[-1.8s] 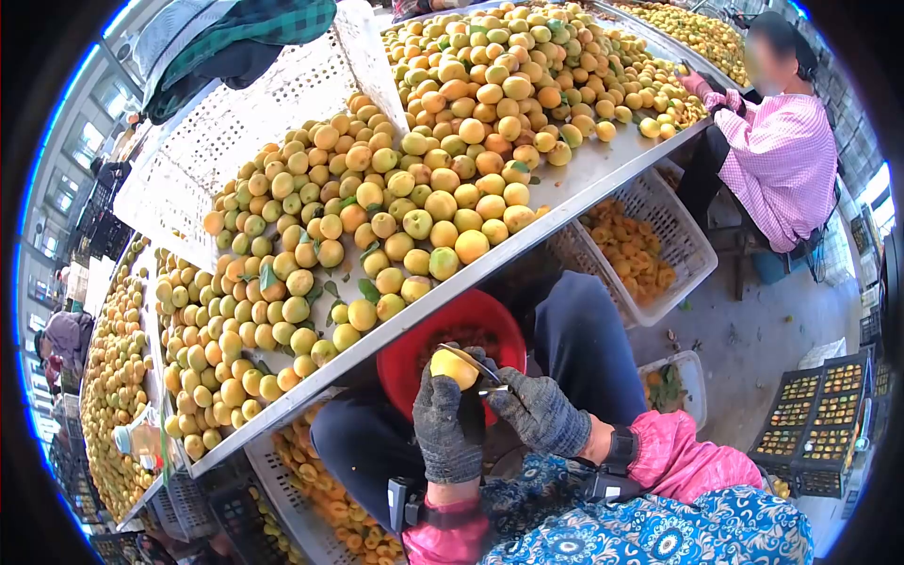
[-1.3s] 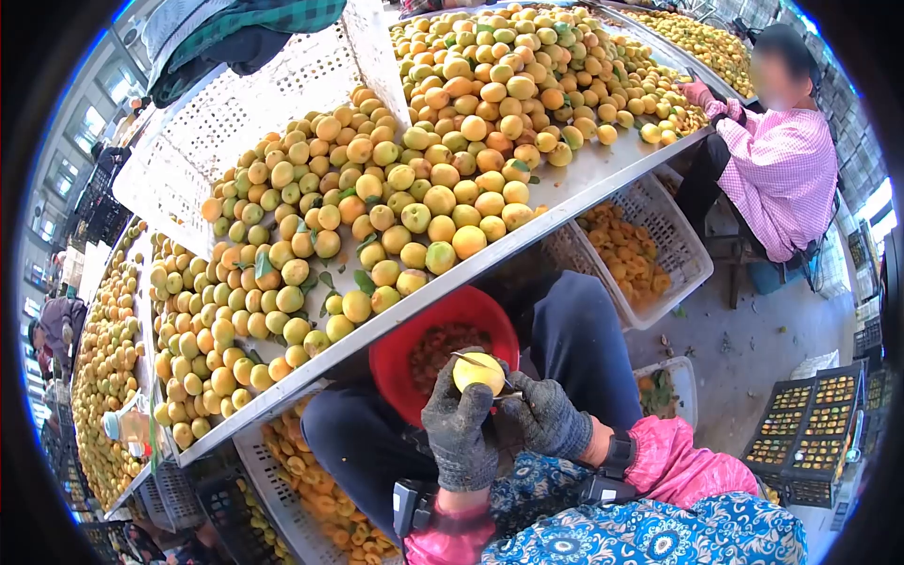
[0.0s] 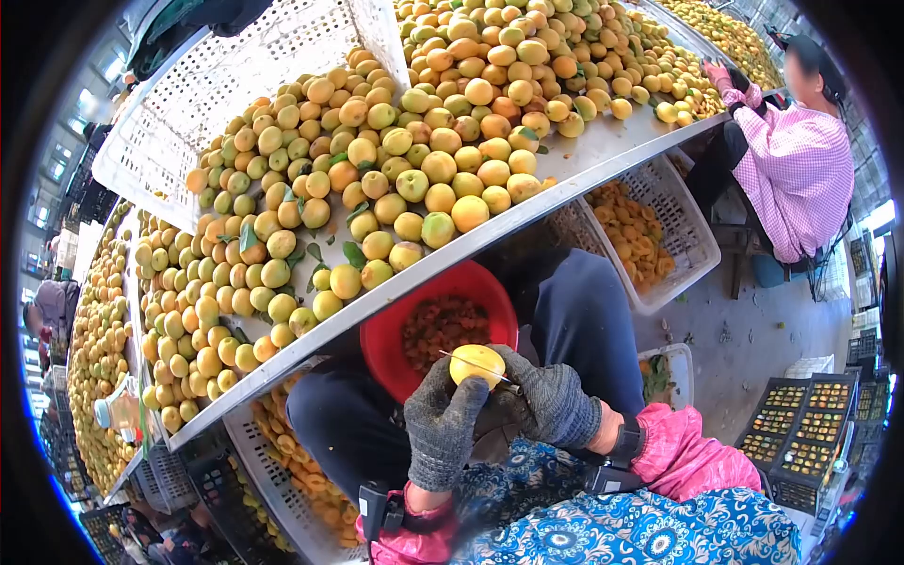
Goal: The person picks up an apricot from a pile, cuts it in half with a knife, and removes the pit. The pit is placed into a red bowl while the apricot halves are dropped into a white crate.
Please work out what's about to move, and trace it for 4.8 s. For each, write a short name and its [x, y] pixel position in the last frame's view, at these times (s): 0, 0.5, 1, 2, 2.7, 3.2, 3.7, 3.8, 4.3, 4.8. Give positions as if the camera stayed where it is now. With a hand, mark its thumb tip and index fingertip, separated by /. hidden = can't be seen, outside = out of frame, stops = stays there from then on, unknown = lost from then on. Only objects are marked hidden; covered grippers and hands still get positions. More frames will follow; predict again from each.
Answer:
curved pitting knife: [511, 384] [479, 390] [478, 382] [477, 365] [458, 414] [465, 367] [436, 358] [344, 392] [255, 453] [261, 478]
yellow apricot: [476, 367] [450, 385] [441, 391] [436, 387] [439, 407] [430, 406] [398, 446] [389, 462] [364, 501] [358, 487]
yellow apricot half: hidden hidden hidden hidden hidden [437, 384] [402, 379] [315, 418] hidden hidden
left hand: [489, 387]/[477, 363] [454, 390]/[456, 376] [463, 392]/[439, 370] [432, 382]/[448, 374] [410, 396]/[441, 394] [396, 394]/[423, 370] [344, 431]/[400, 416] [336, 452]/[394, 440] [323, 478]/[355, 474] [326, 471]/[349, 467]
right hand: [498, 397]/[493, 342] [475, 419]/[461, 351] [465, 418]/[439, 360] [474, 403]/[456, 349] [437, 431]/[428, 392] [436, 379]/[441, 394] [404, 378]/[400, 371] [312, 429]/[316, 403] [236, 467]/[242, 469] [252, 490]/[260, 471]

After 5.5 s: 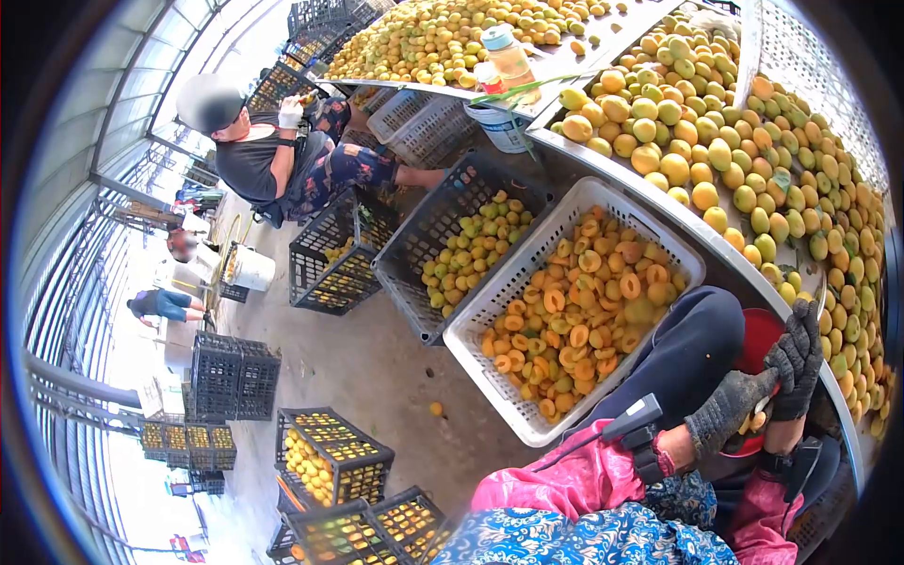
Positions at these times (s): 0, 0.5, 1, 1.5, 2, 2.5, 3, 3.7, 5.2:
curved pitting knife: [796, 363] [801, 373] [815, 377] [809, 381] [802, 396] [798, 373] [801, 379] [817, 397] [786, 472]
yellow apricot: [749, 421] [766, 397] [782, 370] [784, 368] [786, 365] hidden hidden hidden hidden
yellow-orange apricot: hidden hidden hidden hidden hidden hidden hidden [819, 340] [805, 448]
left hand: [772, 370]/[768, 407] [768, 354]/[775, 345] [784, 336]/[806, 349] [802, 358]/[803, 349] [807, 345]/[802, 354] [680, 207]/[673, 186] [689, 181]/[670, 153] [817, 316]/[825, 328] [800, 468]/[814, 427]
right hand: [804, 330]/[800, 300] [780, 369]/[782, 346] [794, 379]/[791, 372] [788, 377]/[789, 374] [783, 382]/[787, 370] [783, 381]/[784, 365] [793, 385]/[802, 361] [811, 404]/[813, 389] [776, 481]/[781, 471]

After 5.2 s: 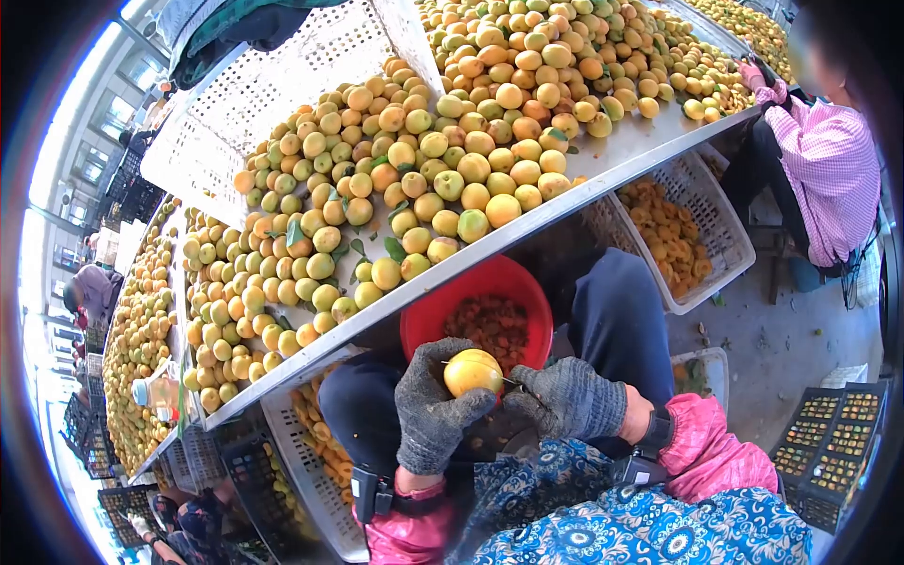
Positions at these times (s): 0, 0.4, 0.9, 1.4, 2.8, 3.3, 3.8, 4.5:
curved pitting knife: [514, 384] [518, 385] [526, 376] [511, 396] [507, 395] [498, 398] [483, 387] [486, 342]
yellow-orange apricot: [473, 374] [469, 377] [481, 358] [475, 378] [481, 408] [479, 405] [467, 379] [469, 363]
left hand: [493, 391]/[459, 347] [491, 396]/[462, 352] [489, 376]/[468, 349] [497, 396]/[458, 356] [478, 414]/[477, 383] [448, 377]/[476, 379] [431, 377]/[460, 373] [447, 359]/[469, 359]
right hand: [509, 412]/[515, 387] [510, 411]/[515, 384] [514, 398]/[520, 375] [508, 422]/[511, 391] [502, 440]/[475, 381] [475, 425]/[466, 371] [462, 400]/[467, 367] [459, 348]/[472, 352]

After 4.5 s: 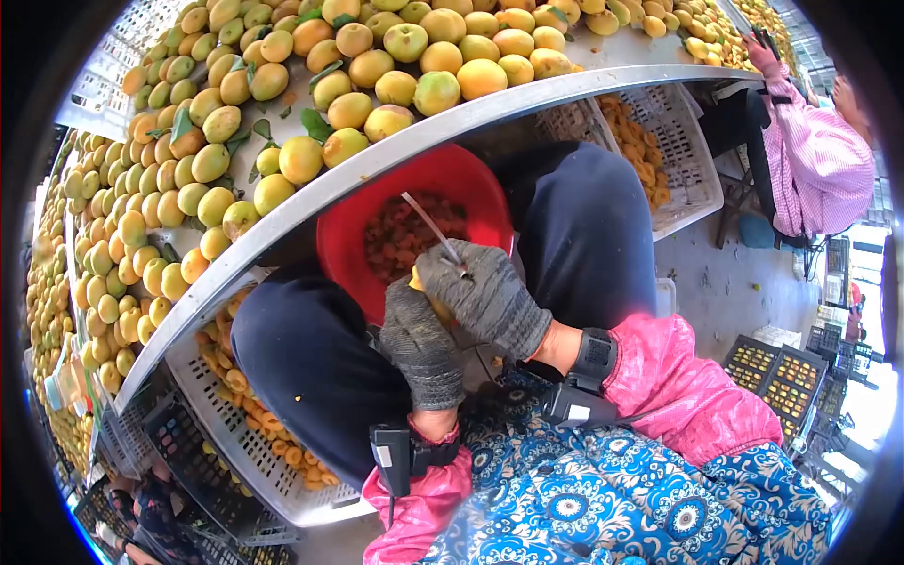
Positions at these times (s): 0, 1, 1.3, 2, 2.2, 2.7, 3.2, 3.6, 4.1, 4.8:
curved pitting knife: [456, 260] [519, 284] [502, 293] [548, 276] [531, 302] [496, 340] [590, 232] [529, 182] [521, 197] [562, 162]
yellow-orange apricot: [429, 290] [498, 350] [489, 343] [494, 348] [470, 373] [416, 377] [468, 386] [480, 342] [481, 306] [476, 310]
yellow-orange apricot half: hidden [432, 387] [447, 329] hidden hidden hidden hidden hidden hidden hidden
brown apricot pit: hidden hidden hidden hidden hidden [418, 369] [469, 380] [473, 345] [477, 302] hidden
left hand: [398, 286]/[425, 282] [370, 379]/[423, 324] [435, 332]/[448, 298] [207, 470]/[182, 451] [249, 494]/[227, 442] [329, 376]/[387, 329] [403, 356]/[459, 339] [465, 301]/[463, 305] [519, 291]/[474, 263] [515, 313]/[475, 263]
right hand: [418, 269]/[432, 274] [504, 336]/[460, 316] [465, 347]/[450, 314] [488, 310]/[471, 295] [466, 333]/[449, 316] [438, 362]/[423, 325] [533, 196]/[467, 228] [477, 164]/[459, 191] [495, 126]/[480, 151] [527, 112]/[509, 125]

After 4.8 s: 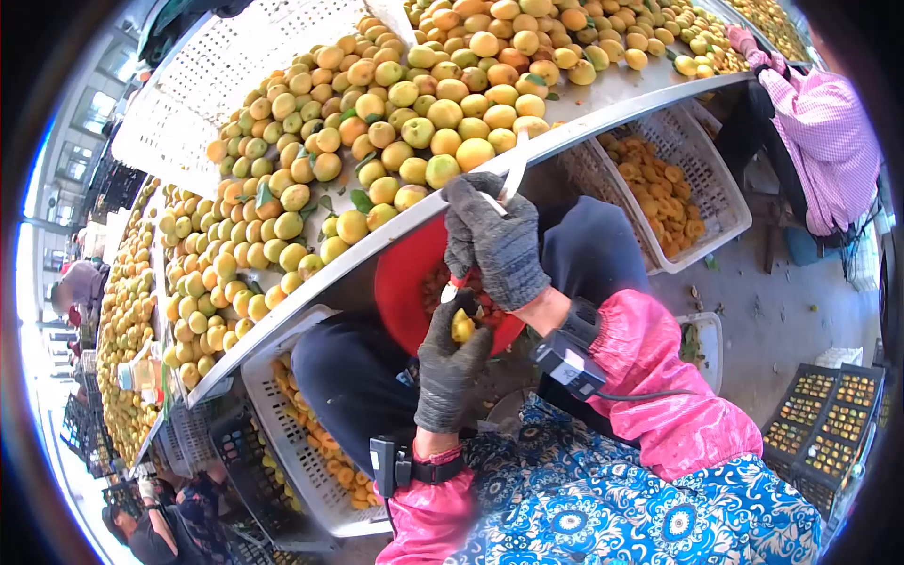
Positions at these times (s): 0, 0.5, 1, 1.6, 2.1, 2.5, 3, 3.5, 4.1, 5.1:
curved pitting knife: [494, 212] [467, 272] [473, 277] [476, 281] [483, 267] [338, 310] [443, 286] [473, 269] hidden hidden
yellow-orange apricot: [462, 328] [424, 321] [449, 319] [455, 319] [457, 306] [297, 348] hidden hidden hidden hidden
left hand: [486, 328]/[467, 295] [457, 324]/[416, 295] [469, 330]/[445, 280] [472, 330]/[446, 295] [429, 313]/[429, 299] [454, 333]/[462, 325] [457, 323]/[455, 324] [386, 301]/[372, 284] [171, 322]/[169, 326] [204, 289]/[198, 302]
right hand: [459, 184]/[453, 195] [439, 308]/[436, 292] [467, 315]/[452, 297] [452, 308]/[455, 303] [452, 289]/[458, 282] [300, 329]/[305, 310] [419, 309]/[412, 303] [450, 283]/[453, 286] [482, 307]/[456, 291] [459, 331]/[453, 321]

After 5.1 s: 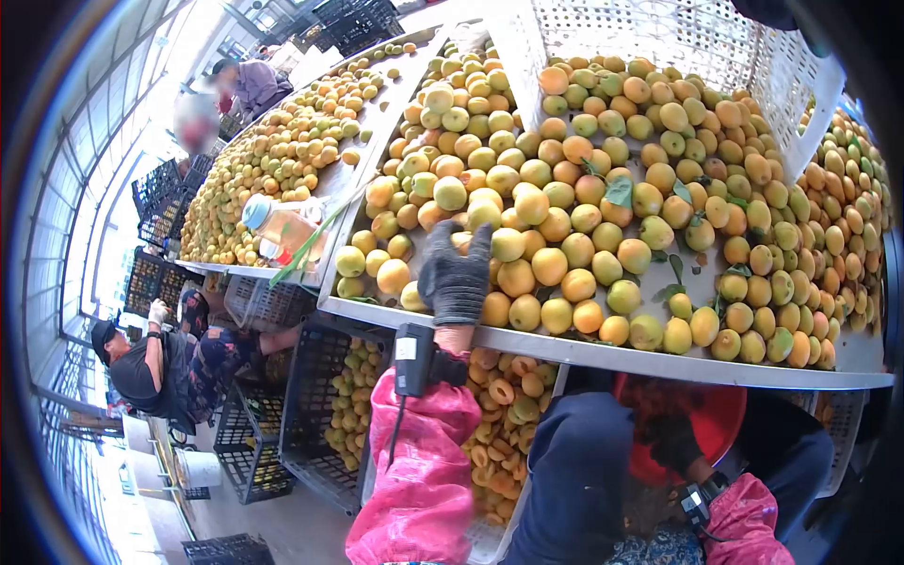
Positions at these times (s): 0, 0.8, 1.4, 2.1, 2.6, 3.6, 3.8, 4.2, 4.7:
curved pitting knife: hidden hidden hidden hidden hidden [761, 448] [768, 467] [750, 501] [733, 507]
blemished orange apricot: hidden hidden [421, 283] [431, 279] [560, 262] [754, 394] [765, 446] [747, 492] [724, 478]
orange apricot: hidden hidden hidden [436, 259] [535, 220] [713, 319] [721, 324] stops
left hand: [484, 228]/[456, 231] [383, 259]/[366, 266] [430, 255]/[434, 246] [435, 251]/[444, 241] [588, 226]/[576, 191] [776, 404]/[743, 364] [771, 460]/[766, 408] [753, 512]/[746, 456] [727, 497]/[722, 458]
right hand: [650, 441]/[653, 431] [661, 430]/[661, 436] [671, 415]/[667, 424] [665, 415]/[655, 426] [664, 424]/[657, 430] [751, 469]/[745, 455] [759, 483]/[756, 468] [742, 516]/[741, 500] [730, 522]/[723, 514]

